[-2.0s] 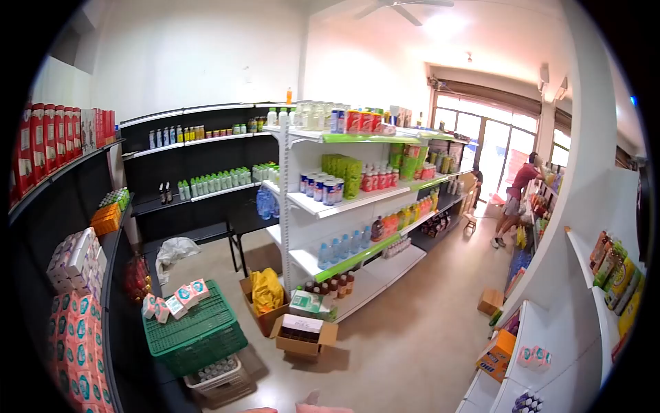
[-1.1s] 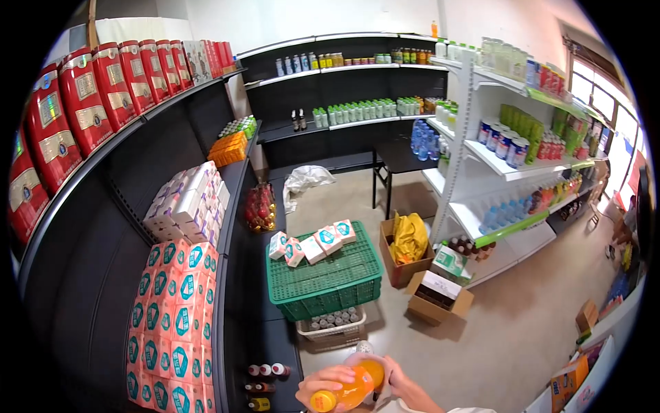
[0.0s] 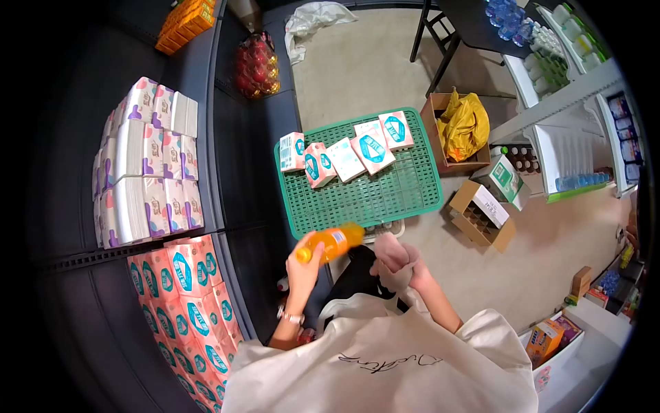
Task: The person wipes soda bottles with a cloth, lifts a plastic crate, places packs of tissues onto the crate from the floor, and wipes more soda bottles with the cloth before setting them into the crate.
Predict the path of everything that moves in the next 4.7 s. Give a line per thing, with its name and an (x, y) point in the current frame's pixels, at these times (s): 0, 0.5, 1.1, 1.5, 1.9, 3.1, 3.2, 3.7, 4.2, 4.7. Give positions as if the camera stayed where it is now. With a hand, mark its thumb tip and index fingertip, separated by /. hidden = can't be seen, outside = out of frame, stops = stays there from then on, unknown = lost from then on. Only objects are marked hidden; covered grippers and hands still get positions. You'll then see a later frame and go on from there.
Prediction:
pink and grey cloth: (393, 260) (395, 241) (405, 227) (442, 184) (463, 169) outside outside outside outside outside
orange soda bottle: (332, 243) (323, 202) (325, 196) (326, 196) (327, 196) (329, 204) stops
left hand: (322, 245)/(316, 235) (321, 197)/(313, 189) (329, 190)/(319, 183) (334, 186)/(316, 183) (319, 193)/(299, 198) outside outside unknown
right hand: (401, 247)/(385, 251) (415, 231)/(402, 221) (439, 221)/(426, 204) (472, 173)/(452, 163) (476, 155)/(456, 155) outside outside outside outside outside

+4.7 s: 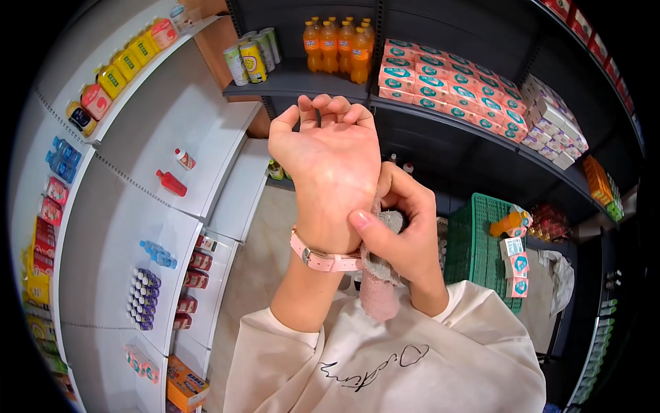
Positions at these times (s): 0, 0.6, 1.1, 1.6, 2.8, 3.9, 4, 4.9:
pink and grey cloth: (379, 274) (383, 288) (335, 315) (253, 333) (232, 282) (278, 111) (285, 101) (286, 82)
left hand: (297, 106)/(311, 105) (292, 106)/(305, 104) (222, 140)/(233, 136) (139, 240)/(142, 232) (111, 314)/(114, 313) (290, 113)/(291, 104) (291, 99)/(293, 94) (317, 51)/(309, 45)
right hand: (348, 217)/(374, 212) (352, 235)/(377, 225) (306, 263)/(317, 252) (203, 287)/(215, 281) (210, 261)/(207, 259) (295, 116)/(282, 123) (310, 105)/(294, 109) (281, 74)/(300, 77)

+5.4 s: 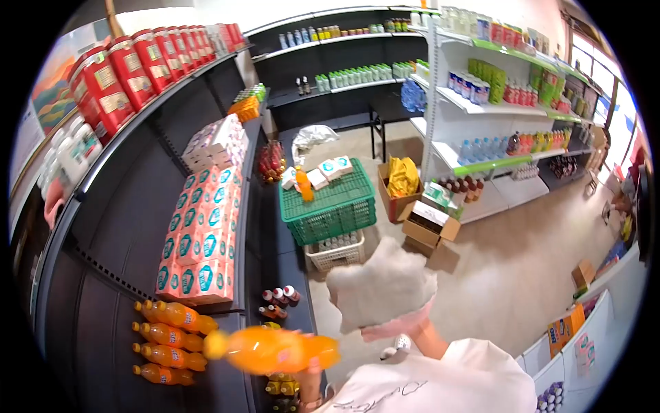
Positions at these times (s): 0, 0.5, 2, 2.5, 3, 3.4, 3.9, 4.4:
pink and grey cloth: (382, 292) (480, 254) (372, 166) (367, 168) (358, 160) (377, 166) (342, 173) (331, 171)
orange soda bottle: (270, 350) (446, 295) (360, 163) (364, 167) (386, 165) (379, 175) (306, 186) (283, 188)
left hand: (314, 357)/(286, 335) (458, 303)/(453, 271) (382, 151)/(366, 134) (373, 150)/(359, 135) (374, 154)/(365, 139) (370, 158)/(362, 146) (326, 173)/(305, 168) (295, 178)/(287, 178)
right hand: (388, 316)/(382, 287) (477, 256)/(477, 236) (368, 169)/(366, 164) (361, 172)/(357, 172) (358, 160)/(354, 160) (368, 165)/(365, 165) (337, 166)/(332, 167) (336, 163)/(334, 165)

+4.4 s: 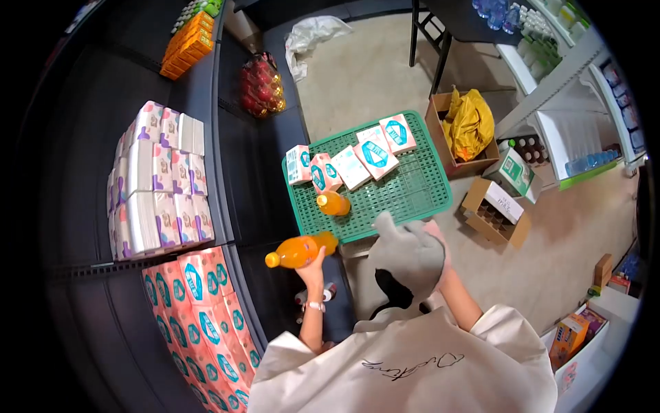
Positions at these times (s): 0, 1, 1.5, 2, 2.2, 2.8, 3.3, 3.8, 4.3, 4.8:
pink and grey cloth: (406, 258) (351, 274) outside outside outside outside outside outside outside outside
orange soda bottle: (301, 251) (316, 210) stops
left hand: (325, 247)/(306, 242) (254, 241)/(249, 231) outside outside outside outside outside outside outside outside
right hand: (418, 237)/(411, 228) (348, 263)/(335, 266) outside outside outside outside outside outside outside outside

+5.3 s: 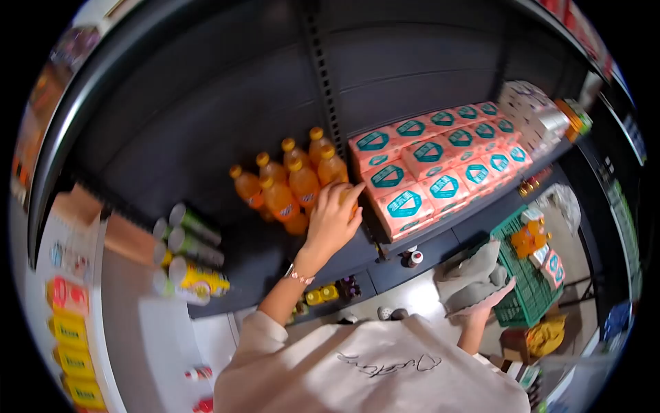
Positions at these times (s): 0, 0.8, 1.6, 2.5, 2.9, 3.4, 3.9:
pink and grey cloth: (472, 281) (454, 369) outside (554, 362) (595, 288) (584, 273) (578, 280)
orange soda bottle: (343, 201) (366, 299) outside (567, 339) (567, 305) (555, 274) (544, 258)
left hand: (358, 212)/(360, 185) (390, 310)/(391, 307) unknown
right hand: (507, 274)/(490, 256) (468, 370)/(464, 347) outside (565, 352)/(555, 352) (600, 297)/(592, 293) (587, 281)/(585, 279) (582, 284)/(580, 289)

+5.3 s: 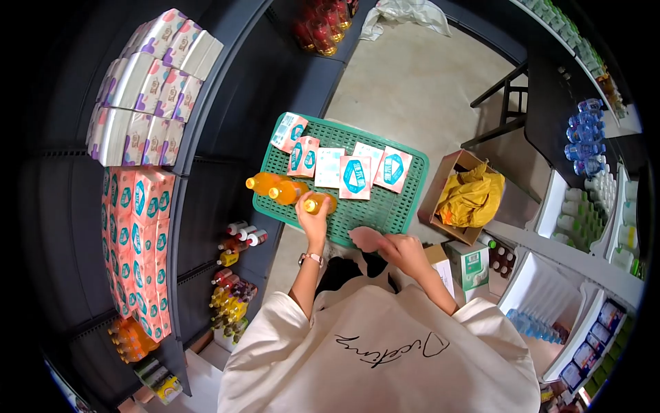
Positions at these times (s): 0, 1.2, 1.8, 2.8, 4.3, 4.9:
pink and grey cloth: (367, 240) (328, 288) (283, 403) (215, 402) outside outside
orange soda bottle: hidden hidden (141, 352) (141, 352) (164, 380) outside
left hand: (327, 200)/(312, 194) (304, 289)/(306, 278) (284, 408)/(285, 405) (215, 403)/(212, 399) (174, 379)/(164, 370) outside
right hand: (382, 243)/(388, 247) (325, 287)/(335, 287) (294, 406)/(287, 397) (214, 391)/(217, 392) (218, 412)/(215, 412) outside

